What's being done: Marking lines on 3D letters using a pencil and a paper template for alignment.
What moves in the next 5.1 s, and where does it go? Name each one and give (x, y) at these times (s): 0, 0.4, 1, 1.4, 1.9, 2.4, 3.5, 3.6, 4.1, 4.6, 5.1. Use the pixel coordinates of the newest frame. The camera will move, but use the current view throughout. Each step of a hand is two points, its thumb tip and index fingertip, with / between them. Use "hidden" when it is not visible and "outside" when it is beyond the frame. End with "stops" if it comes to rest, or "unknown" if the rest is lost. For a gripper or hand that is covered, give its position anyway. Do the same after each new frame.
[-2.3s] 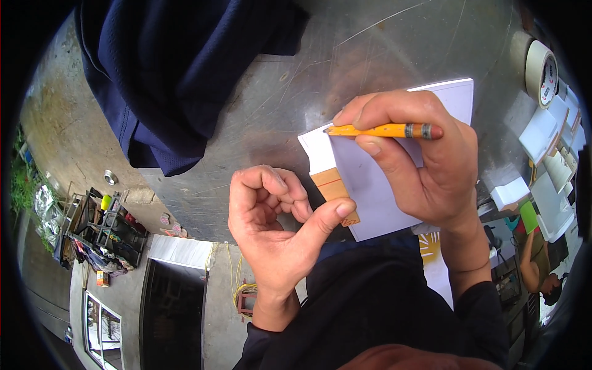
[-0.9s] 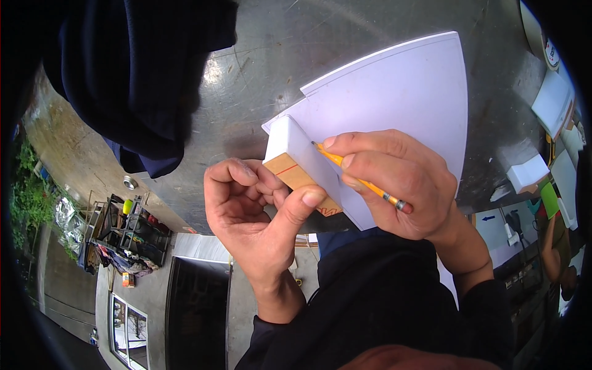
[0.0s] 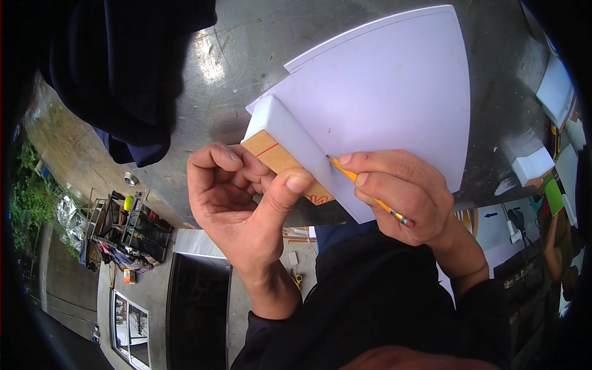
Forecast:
short yellow pencil: (370, 191) (371, 196) (428, 229) (356, 211) (346, 210) (345, 205) (393, 217) (432, 222) (472, 240) (202, 153) (249, 157)
white 3D letter I with brown paper face: (286, 153) (285, 152) (272, 145) (242, 132) (257, 122) (265, 132) (274, 140) (290, 138) (310, 140) (300, 155) (300, 174)
left hand: (306, 173)/(233, 158) (302, 173)/(232, 156) (274, 158)/(219, 150) (212, 151)/(199, 136) (223, 141)/(220, 106) (226, 146)/(232, 120) (256, 144)/(236, 135) (283, 133)/(245, 141) (325, 145)/(242, 141) (341, 153)/(225, 153) (339, 161)/(225, 150)
right hand: (356, 187)/(367, 179) (360, 189)/(368, 184) (405, 244)/(438, 243) (342, 202)/(358, 201) (329, 190)/(342, 201) (330, 186)/(340, 194) (384, 219)/(400, 209) (421, 232)/(442, 207) (444, 211)/(290, 192) (224, 166)/(202, 163) (274, 163)/(244, 161)

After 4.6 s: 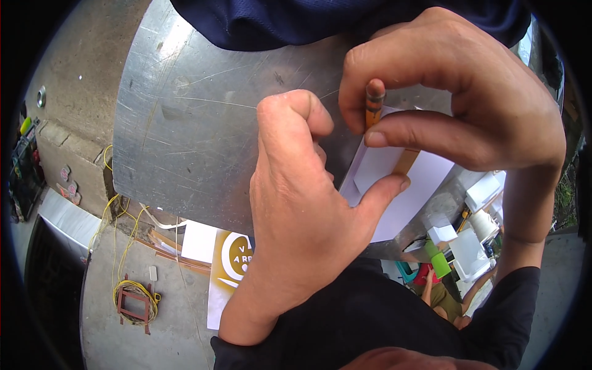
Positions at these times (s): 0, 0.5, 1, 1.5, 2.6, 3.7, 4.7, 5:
short yellow pencil: (374, 106) (362, 135) (357, 136) (387, 96) (410, 73) (535, 76) (355, 219) (378, 252)
white 3D letter I with brown paper face: (388, 165) (376, 179) (377, 177) (390, 163) (388, 161) (386, 155) (379, 154) (376, 154)
left hand: (384, 178)/(322, 117) (383, 183)/(321, 115) (385, 180)/(317, 119) (387, 182)/(321, 113) (383, 186)/(313, 115) (384, 186)/(313, 119) (383, 167)/(324, 115) (381, 158)/(316, 118)
right hand: (383, 136)/(370, 114) (379, 160)/(373, 142) (366, 159)/(375, 145) (382, 123)/(384, 106) (389, 106)/(401, 87) (481, 100)/(470, 70) (342, 223)/(361, 226) (384, 219)/(401, 201)

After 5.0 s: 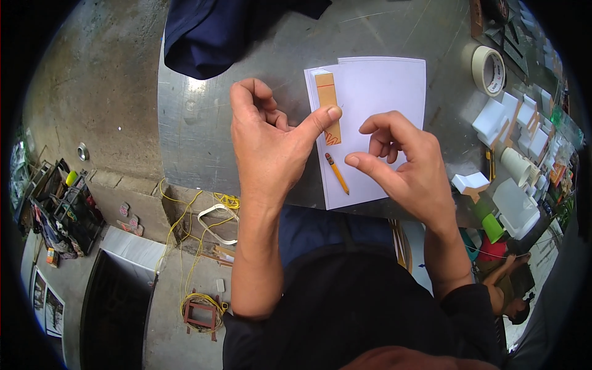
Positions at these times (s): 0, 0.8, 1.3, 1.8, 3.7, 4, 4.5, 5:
short yellow pencil: (338, 174) (338, 174) (338, 174) (405, 133) (277, 125) (277, 119) (246, 164) (275, 150)
left hand: (334, 108)/(273, 98) (339, 106)/(278, 97) (355, 145)/(305, 141) (414, 161)/(409, 139) (338, 122)/(274, 109) (341, 115)/(275, 98) (250, 146)/(266, 125) (277, 158)/(264, 147)
right hand: (350, 153)/(371, 139) (319, 95)/(349, 93) (318, 95)/(349, 85) (319, 95)/(349, 78) (325, 120)/(354, 110) (323, 110)/(350, 103) (324, 114)/(354, 99) (334, 118)/(361, 106)

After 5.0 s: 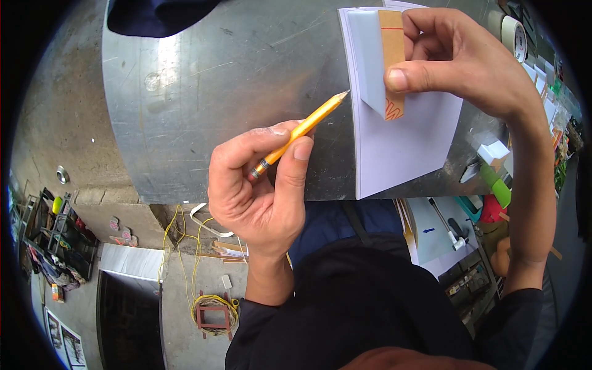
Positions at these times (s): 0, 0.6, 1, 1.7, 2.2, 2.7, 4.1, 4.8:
short yellow pencil: (301, 132) (334, 88) (333, 84) (343, 85) (348, 110) (326, 146) (340, 118) (334, 81)
white 3D letter I with brown paper face: (381, 63) (386, 63) (375, 62) (381, 62) (383, 63) (390, 69) (387, 74) (380, 63)
left hand: (301, 143)/(280, 128) (317, 99)/(315, 75) (322, 102)/(324, 81) (323, 103)/(333, 84) (328, 129)/(336, 111) (316, 155)/(311, 144) (319, 131)/(325, 116) (322, 88)/(318, 69)
right hand: (387, 81)/(409, 67) (385, 82)/(419, 81) (369, 100)/(411, 81) (377, 93)/(421, 80) (371, 92)/(419, 85) (373, 93)/(422, 92) (367, 84)/(424, 82) (368, 96)/(427, 86)

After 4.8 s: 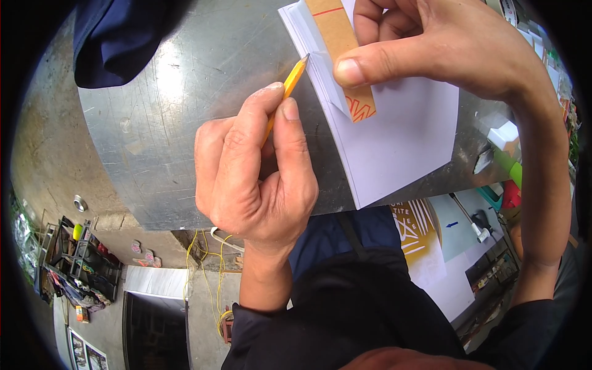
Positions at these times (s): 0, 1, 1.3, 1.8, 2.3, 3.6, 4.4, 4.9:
short yellow pencil: (286, 91) (262, 162) (133, 149) (131, 144) (132, 145) (129, 130) (109, 184) (267, 106)
white 3D letter I with brown paper face: (335, 57) (339, 52) (329, 62) (318, 61) (480, 73) (473, 89) (434, 47) hidden
left hand: (283, 100)/(273, 80) (259, 170)/(238, 157) (125, 176)/(146, 167) (141, 144)/(159, 156) (154, 134)/(159, 160) (159, 106)/(146, 141) (129, 174)/(135, 175) (342, 134)/(280, 154)
right hand: (323, 99)/(402, 71) (310, 66)/(401, 56) (338, 82)/(378, 59) (337, 79)/(361, 71) (509, 91)/(505, 99) (474, 104)/(481, 103) (442, 67)/(449, 62) unknown

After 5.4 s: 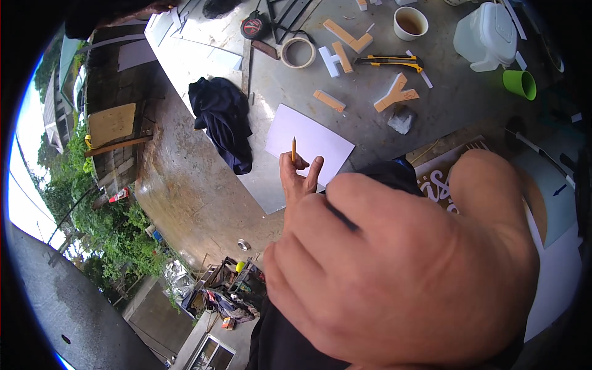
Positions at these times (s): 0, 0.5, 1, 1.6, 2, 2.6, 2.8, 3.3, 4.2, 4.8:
short yellow pencil: (294, 151) (314, 143) (335, 71) (339, 61) (329, 119) (342, 134) (350, 110) (350, 126) hidden hidden
white 3D letter H with brown paper face: (335, 59) (335, 59) (335, 59) (340, 62) (327, 123) (338, 142) (337, 118) (340, 132) (301, 142) (289, 142)
left hand: (320, 157)/(300, 163) (334, 156)/(316, 152) (311, 166)/(283, 149) (309, 200)/(290, 191) (311, 188)/(296, 181) (308, 162)/(295, 156) (298, 146)/(288, 146) (310, 158)/(290, 150) (290, 161)/(276, 161) (290, 160)/(275, 162)
right hand: (372, 280)/(359, 236) (332, 141)/(323, 125) (339, 85)/(345, 77) (354, 69)/(341, 51) (341, 137)/(330, 112) (342, 159)/(347, 134) (336, 135)/(350, 115) (341, 145)/(348, 119) (317, 148)/(302, 136) (306, 144)/(291, 137)

